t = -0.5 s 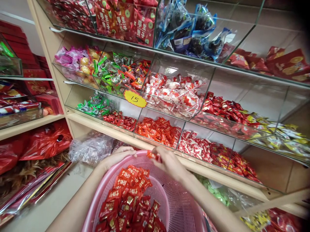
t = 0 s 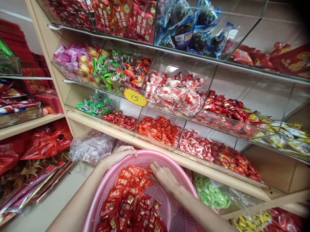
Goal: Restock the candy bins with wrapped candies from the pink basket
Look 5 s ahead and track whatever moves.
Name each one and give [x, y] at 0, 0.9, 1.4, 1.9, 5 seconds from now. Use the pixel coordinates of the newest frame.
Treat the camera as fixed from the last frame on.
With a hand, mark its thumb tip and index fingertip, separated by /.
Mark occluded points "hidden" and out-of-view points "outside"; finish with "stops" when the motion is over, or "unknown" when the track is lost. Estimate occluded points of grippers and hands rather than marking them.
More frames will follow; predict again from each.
right hand: [154, 172]/[152, 171] [148, 177]/[144, 172] [155, 149]/[152, 146] [163, 136]/[166, 131] unknown

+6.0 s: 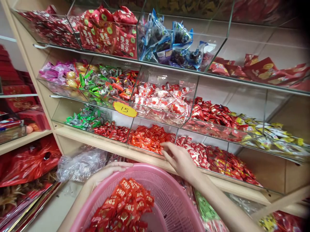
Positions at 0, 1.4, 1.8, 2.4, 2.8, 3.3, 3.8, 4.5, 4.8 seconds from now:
pink plastic basket: [138, 205] [134, 215] [134, 216] [133, 217] [133, 215] [134, 215] stops
orange-red wrapped candy: hidden [145, 172] [145, 184] [146, 186] [145, 189] [145, 189] [145, 189] hidden hidden
orange-red wrapped candy: hidden hidden hidden hidden hidden hidden [145, 145] [141, 184] [140, 186]
right hand: [165, 153]/[160, 148] [146, 173]/[146, 168] [145, 188]/[145, 183] [150, 189]/[149, 185] [147, 177]/[145, 176] [140, 147]/[144, 145] [148, 149]/[150, 147] [145, 188]/[143, 181] [144, 162]/[144, 164]

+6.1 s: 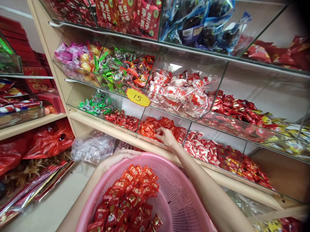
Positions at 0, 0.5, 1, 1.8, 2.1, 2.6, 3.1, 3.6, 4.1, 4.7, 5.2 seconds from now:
pink plastic basket: [143, 200] [144, 200] [144, 199] [144, 193] [145, 190] [145, 192] [145, 191] [145, 190] [144, 192] [144, 193] [144, 196]
orange-red wrapped candy: [158, 133] [157, 139] [144, 167] hidden hidden hidden hidden hidden hidden hidden hidden
right hand: [155, 136]/[156, 133] [157, 142]/[157, 136] [144, 169]/[143, 163] [162, 118]/[164, 119] [161, 119]/[164, 121] [160, 123]/[162, 124] [156, 128]/[157, 129] [148, 121]/[150, 119] [150, 126]/[148, 125] [161, 127]/[163, 129] [160, 138]/[159, 134]

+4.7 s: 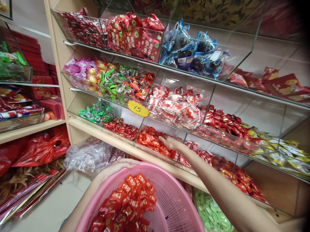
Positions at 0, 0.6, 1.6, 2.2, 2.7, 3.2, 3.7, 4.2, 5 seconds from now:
pink plastic basket: [140, 204] [140, 208] [140, 211] [140, 212] [139, 212] [141, 211] [141, 211] stops
orange-red wrapped candy: hidden [157, 143] [145, 175] [139, 178] [138, 179] [138, 179] hidden hidden hidden
dark red wrapped candy: hidden hidden hidden hidden hidden hidden hidden [156, 141] [133, 140]
left hand: [133, 167]/[139, 164] [132, 168]/[139, 166] [130, 170]/[138, 168] [131, 169]/[141, 164] [131, 170]/[139, 166] [130, 174]/[139, 169] [131, 170]/[138, 167] [132, 168]/[139, 166] [133, 168]/[140, 164]
right hand: [159, 137]/[161, 138] [157, 147]/[157, 144] [145, 179]/[145, 173] [138, 181]/[139, 177] [147, 169]/[146, 164] [168, 152]/[168, 147] [166, 150]/[165, 145] [155, 140]/[154, 143] [136, 136]/[136, 139]

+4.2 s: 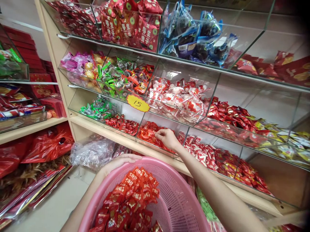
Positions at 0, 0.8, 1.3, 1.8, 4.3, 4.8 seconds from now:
pink plastic basket: [142, 202] [144, 201] [143, 201] [143, 204] [143, 207] [144, 208]
dark red wrapped candy: [157, 136] [133, 135] hidden hidden hidden hidden
right hand: [156, 135]/[155, 138] [136, 132]/[136, 134] [151, 139]/[147, 135] [169, 146]/[169, 142] [172, 138]/[169, 139] [169, 139]/[168, 135]

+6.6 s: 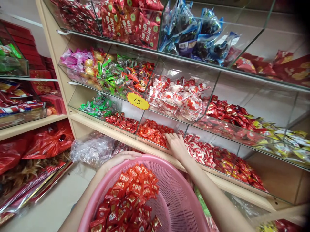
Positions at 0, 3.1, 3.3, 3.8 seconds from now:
right hand: [168, 139]/[165, 136] [141, 180]/[146, 178] [143, 177]/[144, 180] [154, 149]/[154, 153]

